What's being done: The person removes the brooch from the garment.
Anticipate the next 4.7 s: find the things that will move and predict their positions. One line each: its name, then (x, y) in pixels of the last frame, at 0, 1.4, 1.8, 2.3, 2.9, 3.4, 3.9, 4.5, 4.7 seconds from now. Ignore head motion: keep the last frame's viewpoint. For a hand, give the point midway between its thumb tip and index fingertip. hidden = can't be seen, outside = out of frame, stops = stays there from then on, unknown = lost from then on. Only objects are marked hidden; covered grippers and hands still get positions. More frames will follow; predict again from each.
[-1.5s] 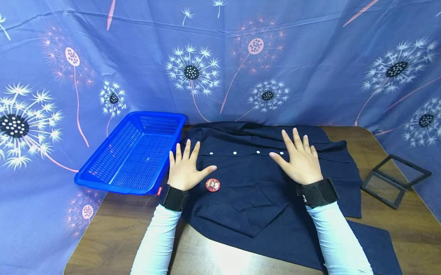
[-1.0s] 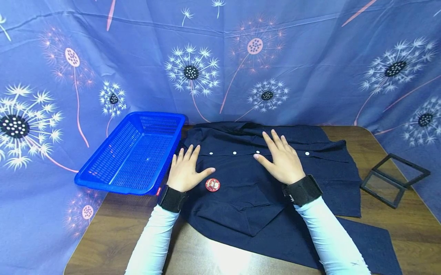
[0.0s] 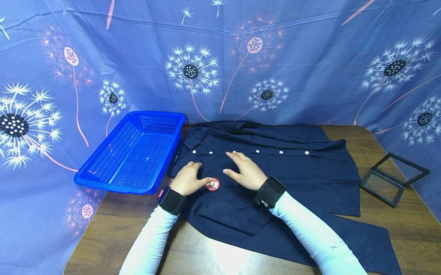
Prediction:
left hand: (210, 173) (211, 183) (211, 185) (211, 185) (211, 185) (211, 185) (214, 180) (215, 187) (215, 187)
right hand: (229, 163) (217, 178) (218, 180) (219, 180) (219, 180) stops

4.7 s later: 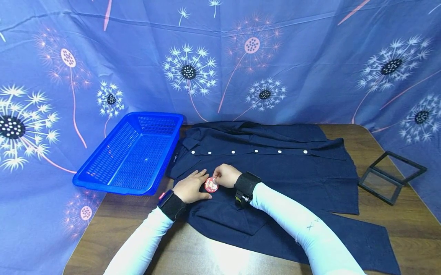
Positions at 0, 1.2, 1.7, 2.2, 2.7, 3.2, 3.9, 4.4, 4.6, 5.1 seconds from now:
right hand: (219, 184) (219, 180) (217, 180) (215, 181) (214, 185) (215, 189) (216, 191) (217, 192) (217, 191) (216, 187)

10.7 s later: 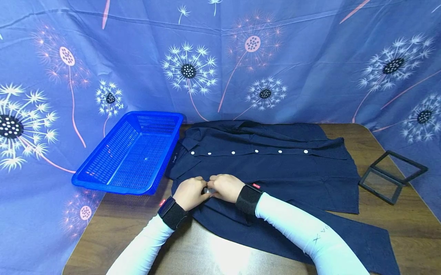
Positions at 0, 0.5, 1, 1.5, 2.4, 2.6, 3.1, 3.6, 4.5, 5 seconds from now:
left hand: (211, 196) (213, 194) (212, 194) (212, 195) (214, 190) (213, 189) (211, 192) (210, 190) stops
right hand: (216, 196) (215, 194) (217, 196) (217, 194) (219, 195) (219, 194) (217, 192) (217, 188) (219, 185) (218, 184)

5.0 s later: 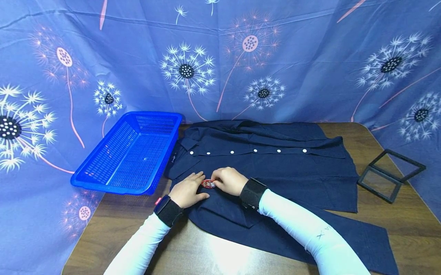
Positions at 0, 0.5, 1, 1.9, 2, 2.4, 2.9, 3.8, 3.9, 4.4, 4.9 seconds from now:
round red pin badge: (209, 183) (209, 185) (209, 185) (211, 188) (211, 188) (213, 188) (219, 175) (237, 149) (239, 146) (245, 147) (248, 145)
right hand: (217, 183) (217, 184) (218, 185) (219, 186) (220, 186) (221, 186) (229, 175) (247, 148) (250, 146) (256, 147) (259, 146)

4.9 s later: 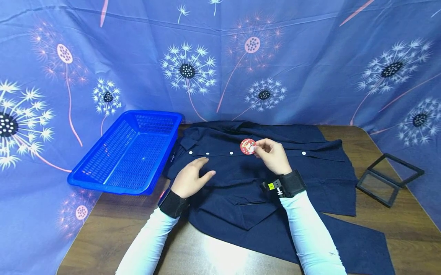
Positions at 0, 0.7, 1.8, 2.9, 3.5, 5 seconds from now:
round red pin badge: (248, 147) (247, 144) (238, 148) (231, 154) (230, 153) (234, 155)
left hand: (215, 166) (232, 149) (230, 151) stops
right hand: (259, 147) (259, 146) (249, 149) (243, 156) (242, 158) (247, 148)

